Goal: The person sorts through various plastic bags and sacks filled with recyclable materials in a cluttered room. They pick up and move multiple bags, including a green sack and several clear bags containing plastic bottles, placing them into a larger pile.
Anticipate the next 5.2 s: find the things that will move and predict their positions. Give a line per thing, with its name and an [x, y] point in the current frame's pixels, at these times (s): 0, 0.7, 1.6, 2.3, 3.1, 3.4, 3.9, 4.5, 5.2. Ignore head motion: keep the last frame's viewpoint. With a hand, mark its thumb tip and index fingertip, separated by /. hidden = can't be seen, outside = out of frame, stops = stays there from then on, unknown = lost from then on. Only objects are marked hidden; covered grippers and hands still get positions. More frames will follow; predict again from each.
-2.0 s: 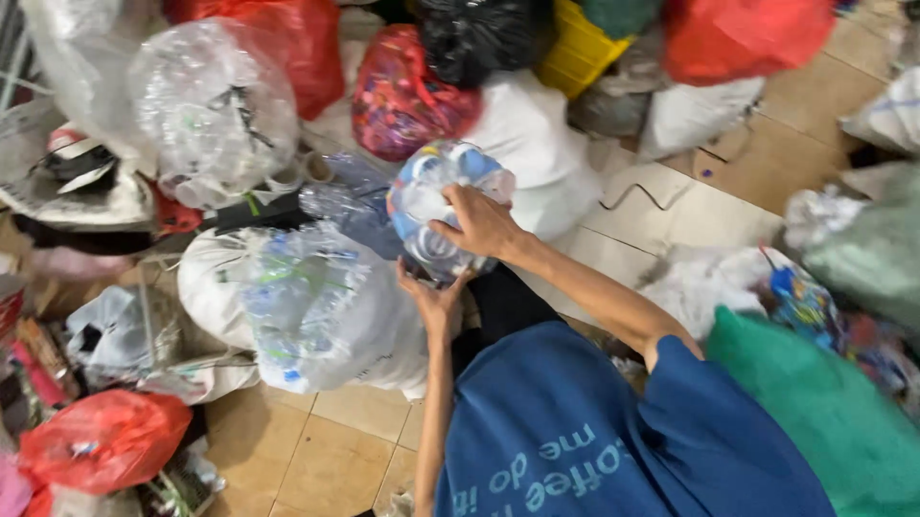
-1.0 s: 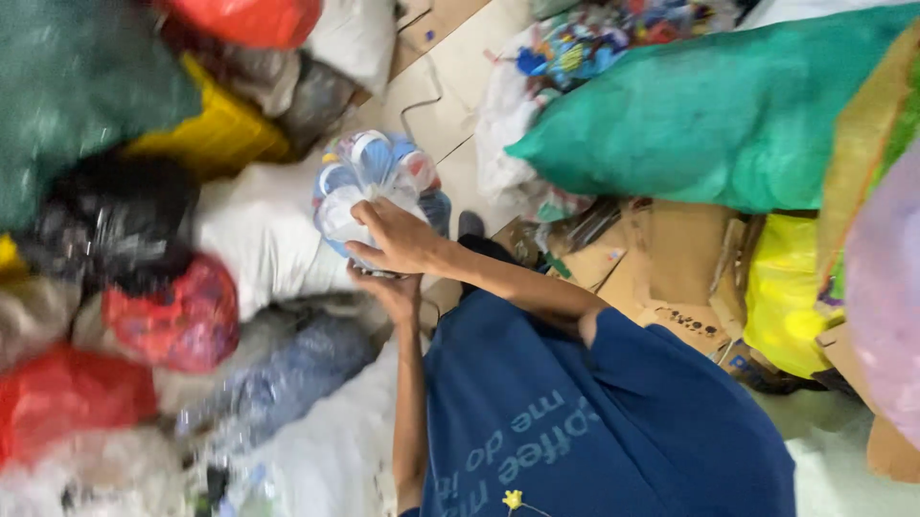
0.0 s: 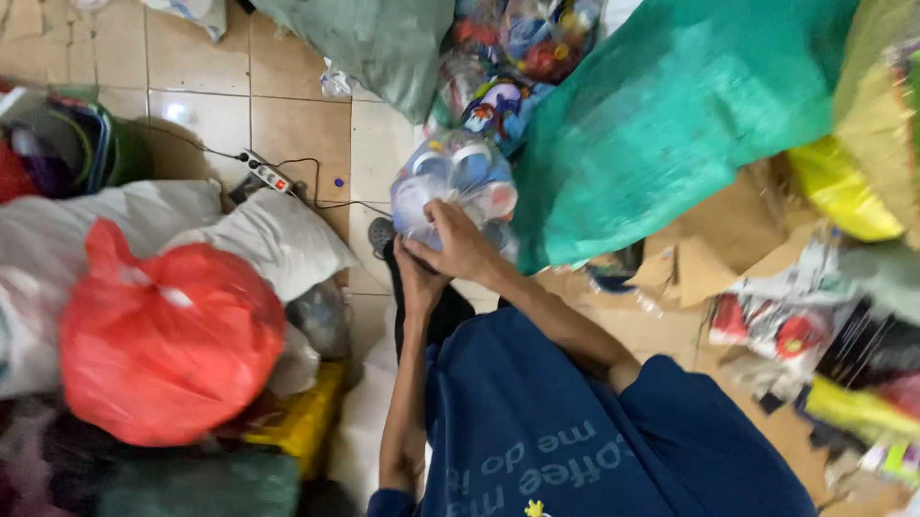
small clear bag of blue and white lids: [453, 197] [441, 122] [495, 72] [462, 72] stops
left hand: [457, 263]/[401, 231] [422, 210]/[383, 168] [462, 112]/[456, 108] [436, 125]/[441, 110] [479, 323]/[507, 310] [487, 342]/[511, 333] [556, 390]/[569, 385] [538, 451]/[549, 448] outside
right hand: [411, 248]/[428, 220] [377, 151]/[406, 139] [465, 106]/[478, 106] [463, 151]/[479, 147] [469, 351]/[482, 363] [464, 368]/[474, 381] [531, 413]/[536, 427] [456, 451]/[447, 465] [428, 488]/[416, 495]

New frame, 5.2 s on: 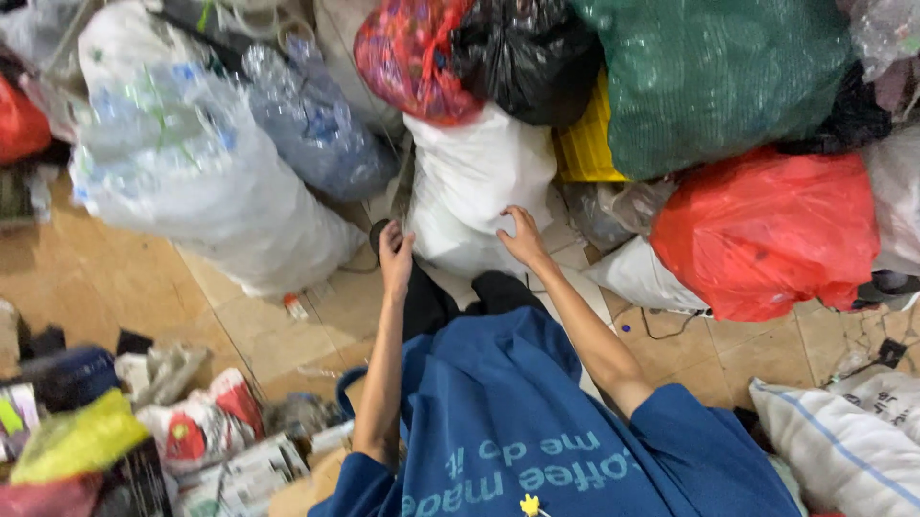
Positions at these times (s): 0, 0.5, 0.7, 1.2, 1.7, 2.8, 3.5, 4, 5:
tied black plastic bag: [526, 57] [526, 57] [537, 36] [530, 27] [526, 29] [472, 194] [518, 415] [553, 437] outside
left hand: [410, 236]/[394, 222] [371, 170]/[368, 159] [363, 161]/[358, 151] [349, 177]/[337, 164] [360, 168]/[353, 154] [425, 229]/[424, 201] [463, 364]/[468, 343] [507, 380]/[511, 362] [618, 453]/[629, 444]
right hand: [497, 233]/[503, 214] [484, 106]/[506, 73] [489, 57]/[515, 32] [467, 48]/[483, 39] [483, 96]/[494, 89] [451, 219]/[466, 225] [482, 420]/[491, 431] [539, 443]/[542, 453] outside

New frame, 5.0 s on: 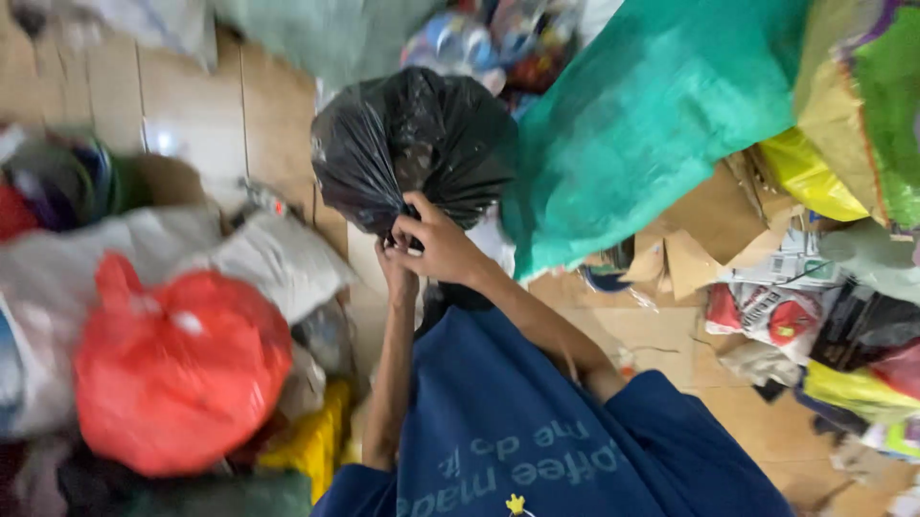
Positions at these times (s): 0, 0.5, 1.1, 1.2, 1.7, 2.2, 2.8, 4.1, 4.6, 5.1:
tied black plastic bag: [414, 148] outside outside outside outside stops
left hand: [402, 236]/[386, 225] [469, 93]/[480, 85] [454, 59]/[455, 42] [446, 65]/[449, 49] [455, 159]/[465, 151] [461, 312]/[476, 308] [439, 427]/[451, 428] [491, 509]/[492, 509] outside outside
right hand: [393, 254]/[401, 235] [441, 63]/[462, 52] outside outside [486, 173]/[503, 166] [471, 359]/[483, 368] [384, 451]/[383, 466] [452, 484]/[438, 494] outside outside

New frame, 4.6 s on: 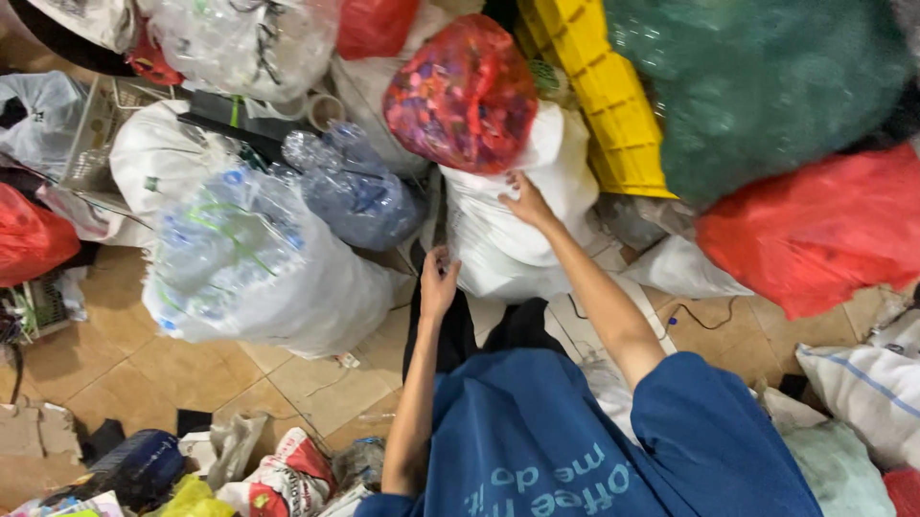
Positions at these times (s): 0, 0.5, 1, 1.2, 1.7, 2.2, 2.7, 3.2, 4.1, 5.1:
red bag of colorful bottle caps: [460, 95] [456, 81] [448, 87] [455, 95] [452, 118] [494, 239] [570, 284] [658, 452] [750, 503] outside
left hand: [459, 264]/[446, 249] [399, 278]/[393, 270] [377, 299]/[377, 293] [378, 312]/[378, 305] [388, 276]/[390, 270] [435, 247]/[419, 233] [485, 268]/[483, 274] [591, 371]/[594, 387] [714, 404]/[683, 417] outside
right hand: [497, 197]/[506, 175] [472, 94]/[478, 97] [474, 82]/[474, 82] [495, 81]/[488, 82] [472, 150]/[475, 158] [522, 221]/[523, 218] [563, 327]/[577, 332] [634, 450]/[647, 460] outside outside

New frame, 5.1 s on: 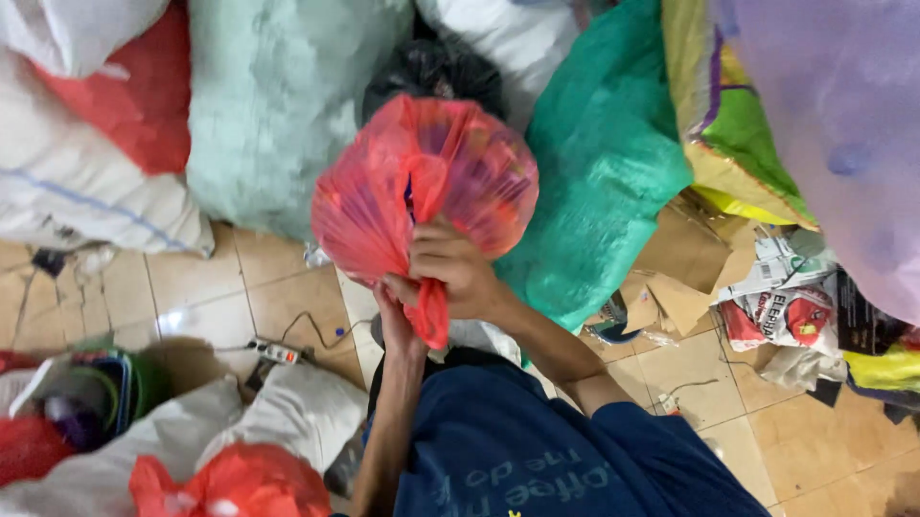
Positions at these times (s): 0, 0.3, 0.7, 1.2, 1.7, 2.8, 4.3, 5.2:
red bag of colorful bottle caps: [425, 194] [467, 43] [490, 35] [484, 40] [484, 40] hidden hidden hidden
left hand: [377, 281]/[400, 274] [409, 132]/[427, 132] [482, 106]/[468, 62] [436, 154]/[435, 112] [392, 250]/[415, 227] [500, 442]/[518, 441] outside outside
right hand: [389, 281]/[421, 282] [436, 102]/[467, 100] [487, 58]/[494, 41] [514, 200]/[538, 181] [433, 491]/[432, 516] [428, 494]/[431, 505] [390, 413]/[378, 409] [364, 479]/[353, 483]

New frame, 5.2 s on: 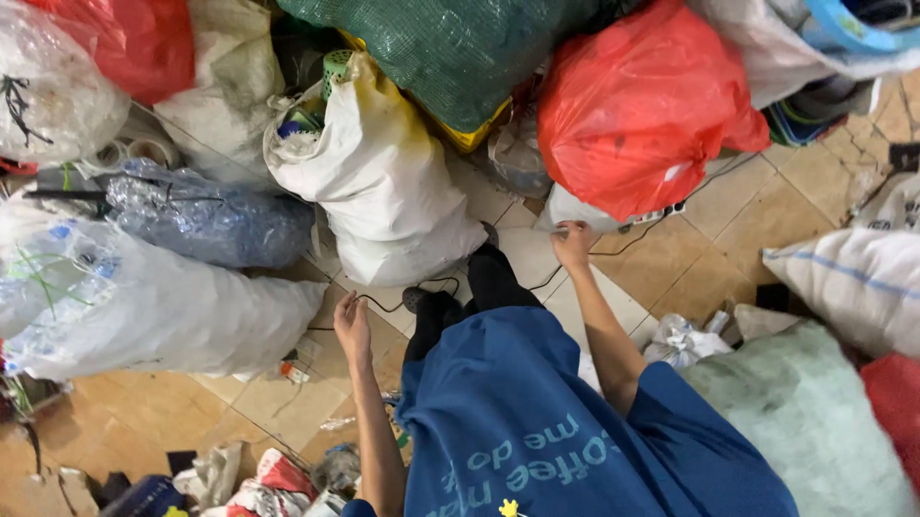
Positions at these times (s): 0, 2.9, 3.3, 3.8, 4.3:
large clear bag of transparent plastic bottles: hidden outside outside [246, 57] [91, 359]
left hand: [361, 301]/[353, 293] [291, 240]/[275, 236] [290, 253]/[281, 250] [238, 243]/[221, 237] [227, 434]/[184, 438]
right hand: [552, 236]/[559, 225] outside outside unknown

